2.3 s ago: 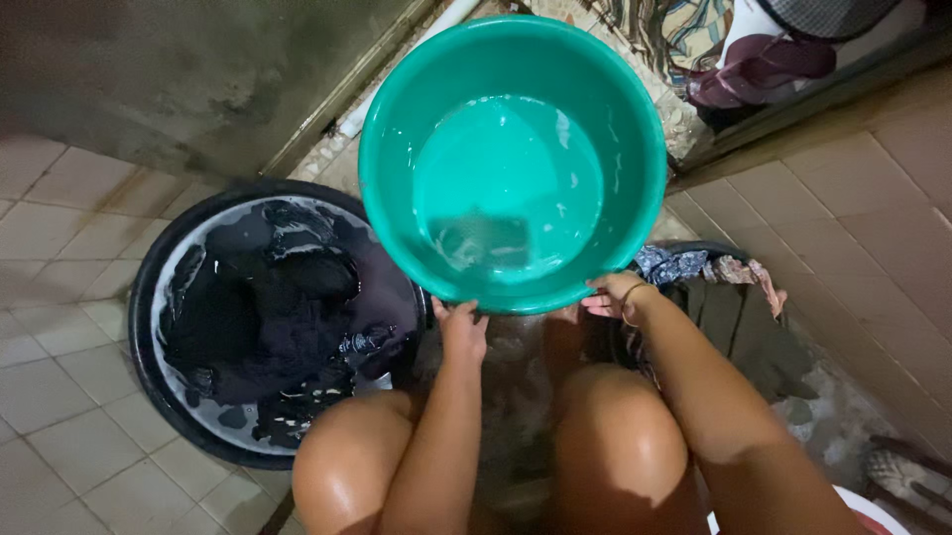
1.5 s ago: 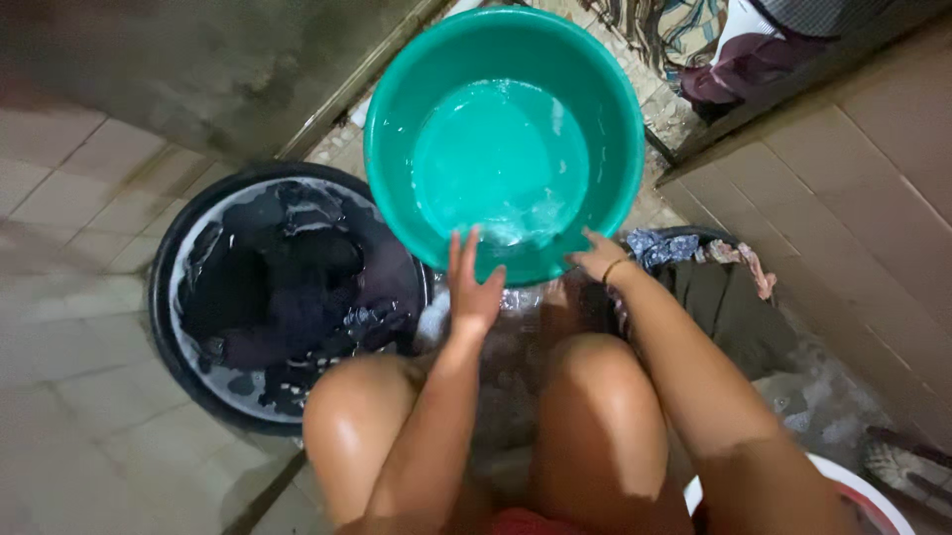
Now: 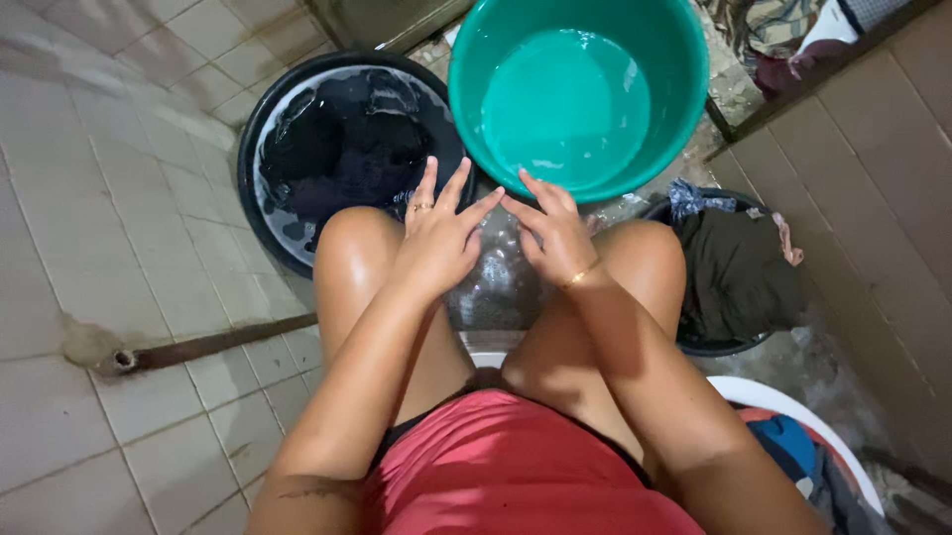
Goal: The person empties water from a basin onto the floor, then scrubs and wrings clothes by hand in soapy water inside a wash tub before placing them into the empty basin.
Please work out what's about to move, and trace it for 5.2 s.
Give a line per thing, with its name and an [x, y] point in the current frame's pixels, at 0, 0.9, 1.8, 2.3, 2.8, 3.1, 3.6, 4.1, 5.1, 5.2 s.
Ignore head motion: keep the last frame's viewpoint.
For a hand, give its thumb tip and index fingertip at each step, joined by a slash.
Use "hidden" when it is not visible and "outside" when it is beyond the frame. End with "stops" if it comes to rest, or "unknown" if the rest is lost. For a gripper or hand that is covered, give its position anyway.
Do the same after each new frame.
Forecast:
dark purple garment: [354, 184] [354, 184] [354, 184] [354, 184] [354, 184] [354, 184] [354, 184] [354, 184] [389, 213] [379, 204]
left hand: [474, 235]/[500, 193] [457, 236]/[473, 201] [467, 246]/[484, 219] [469, 248]/[485, 220] [469, 246]/[486, 217] [469, 252]/[480, 212] [414, 217]/[417, 174] [408, 258]/[410, 238] [423, 276]/[409, 232] [426, 273]/[405, 232]
right hand: [526, 229]/[504, 197] [531, 230]/[506, 186] [531, 223]/[510, 193] [531, 223]/[511, 193] [531, 225]/[510, 199] [523, 243]/[505, 203] [470, 231]/[452, 188] [459, 244]/[451, 220] [410, 223]/[415, 220] [389, 200]/[401, 200]

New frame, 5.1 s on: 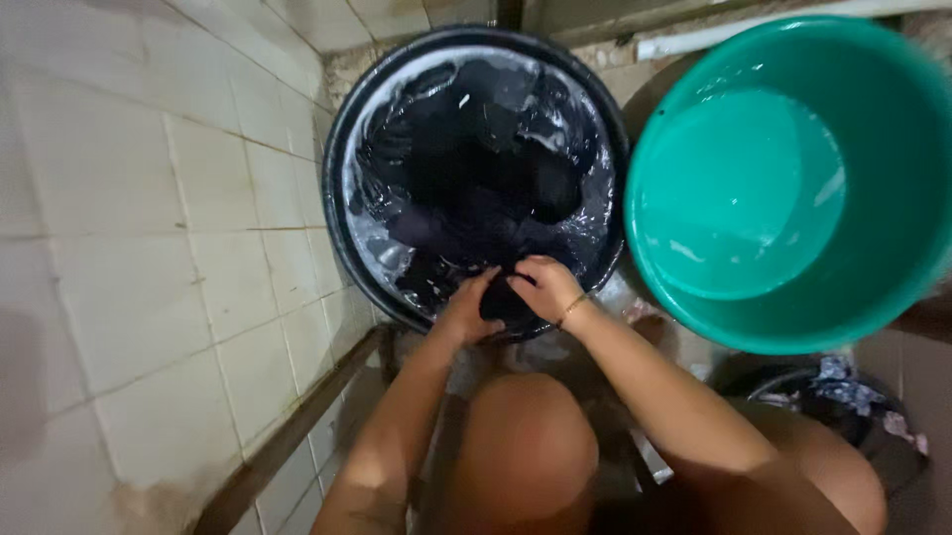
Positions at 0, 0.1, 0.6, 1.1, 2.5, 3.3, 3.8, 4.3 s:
dark purple garment: [491, 260] [489, 262] [521, 255] [500, 251] [505, 231] stops
left hand: [499, 326]/[496, 270] [502, 321]/[492, 270] [441, 239]/[441, 213] [470, 278]/[459, 266] [619, 209]/[634, 207] [550, 247]/[559, 256] [566, 247]/[578, 253] [551, 278]/[560, 290]
right hand: [511, 279]/[516, 273] [513, 272]/[524, 273] [595, 213]/[599, 199] [592, 250]/[581, 225] [687, 206]/[679, 186] [576, 237]/[557, 247] [635, 222]/[631, 215] [549, 268]/[553, 277]

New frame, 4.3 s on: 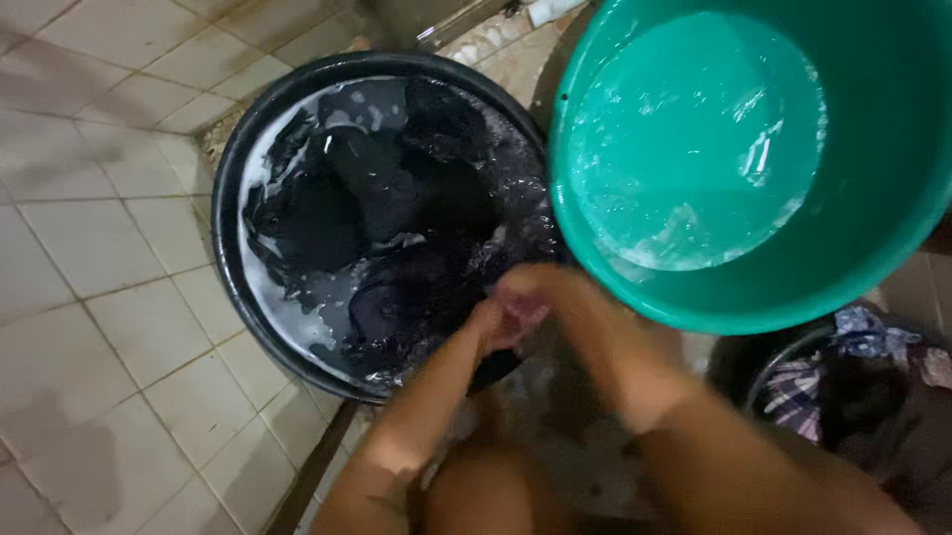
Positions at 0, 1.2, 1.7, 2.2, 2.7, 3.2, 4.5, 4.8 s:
green plastic basin: [748, 141] [748, 136] [717, 98] [778, 86] [843, 117] outside [786, 151] [728, 154]
left hand: [517, 290]/[531, 299] [623, 203]/[617, 152] [623, 231]/[607, 182] [578, 241]/[561, 202] [573, 247]/[557, 227] [594, 241]/[599, 221] [569, 282]/[568, 263] [575, 285]/[576, 269]
right hand: [511, 281]/[520, 287] [695, 301]/[695, 295] [691, 262]/[680, 263] [831, 222]/[829, 215] outside outside [869, 263]/[894, 247] [807, 276]/[821, 266]

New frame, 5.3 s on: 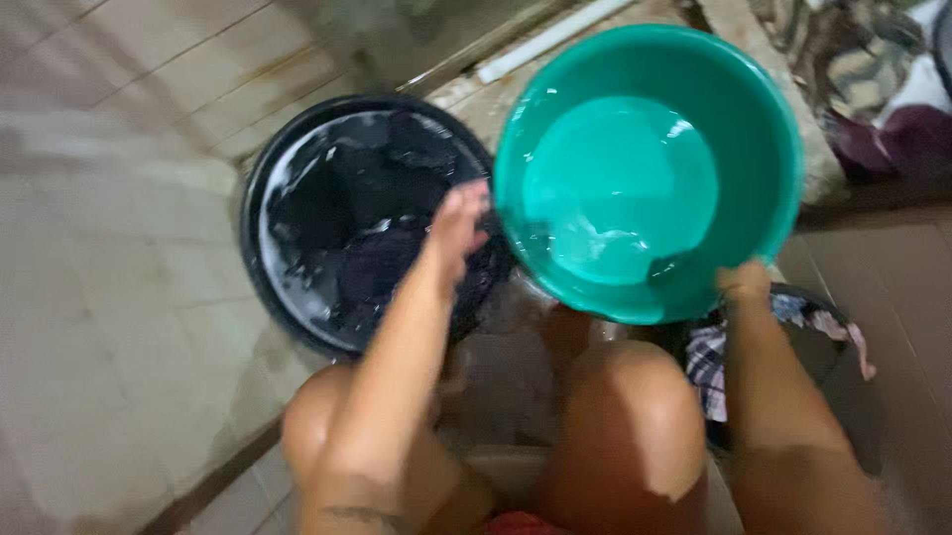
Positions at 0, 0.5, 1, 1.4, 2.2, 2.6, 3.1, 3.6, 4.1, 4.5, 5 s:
dark purple garment: [379, 270] [379, 270] [392, 286] [349, 278] [376, 271] [403, 278] [354, 245] [369, 247] [373, 226] [398, 252] [418, 276]
left hand: [476, 201]/[482, 189] [419, 335]/[430, 309] [436, 339]/[438, 334] [432, 330]/[415, 294] [421, 321]/[428, 300] [445, 326]/[449, 309] [452, 282]/[445, 256] [379, 260]/[375, 250] [394, 267]/[392, 239] [376, 301]/[384, 286] [438, 306]/[429, 294]
right hand: [717, 271]/[741, 253] [483, 276]/[468, 262] [484, 295]/[460, 277] [431, 305]/[431, 286] [483, 288]/[469, 262] [489, 279]/[486, 269] [478, 258]/[474, 248] [478, 246]/[484, 222] [482, 215]/[461, 196] [544, 282]/[504, 235] [494, 289]/[477, 274]

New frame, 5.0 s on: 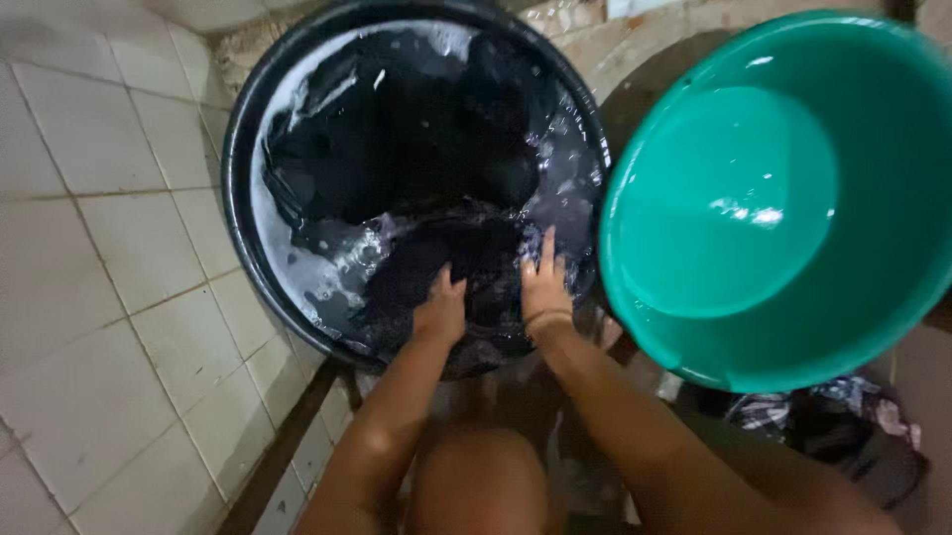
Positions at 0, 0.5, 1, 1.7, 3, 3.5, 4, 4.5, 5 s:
dark purple garment: [469, 267] [488, 260] [525, 261] [499, 262] [498, 254] [506, 256] [551, 245] [671, 193] [513, 254]
left hand: [463, 284]/[451, 265] [475, 267]/[462, 251] [414, 349]/[442, 295] [461, 284]/[469, 268] [473, 291]/[479, 277] [460, 281]/[478, 224] [512, 372]/[445, 236] [504, 228]/[473, 196] [511, 254]/[496, 218]
right hand: [539, 284]/[520, 259] [560, 247]/[544, 224] [668, 302]/[647, 235] [545, 269]/[536, 247] [543, 273]/[543, 232] [528, 282]/[535, 233] [589, 215]/[577, 201] outside [602, 240]/[560, 237]

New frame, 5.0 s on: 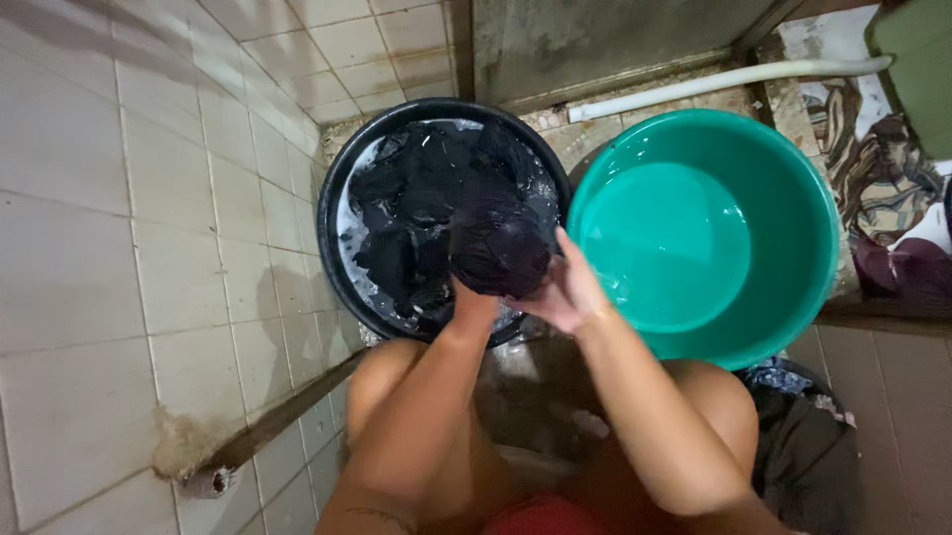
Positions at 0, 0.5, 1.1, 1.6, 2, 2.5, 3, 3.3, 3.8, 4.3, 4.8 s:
dark purple garment: [500, 250] [486, 246] [485, 242] [506, 244] [526, 252] [539, 243] [525, 299] [524, 321] [532, 336] [537, 332] [539, 328]
left hand: [497, 243]/[488, 219] [434, 215]/[457, 202] [458, 228]/[470, 214] [473, 218]/[455, 196] [495, 232]/[504, 224] [488, 240]/[515, 210] [527, 248]/[542, 259] [550, 279]/[555, 283] [570, 313]/[559, 312] [573, 304]/[556, 303] [573, 290]/[558, 301]
right hand: [561, 241]/[536, 249] [536, 239]/[510, 237] [558, 219]/[532, 231] [554, 204]/[552, 201] [557, 216]/[574, 209] [578, 210]/[576, 164] [519, 333]/[523, 325] [489, 374]/[513, 373] [502, 420]/[491, 405] [515, 418]/[497, 404] [520, 417]/[509, 404]

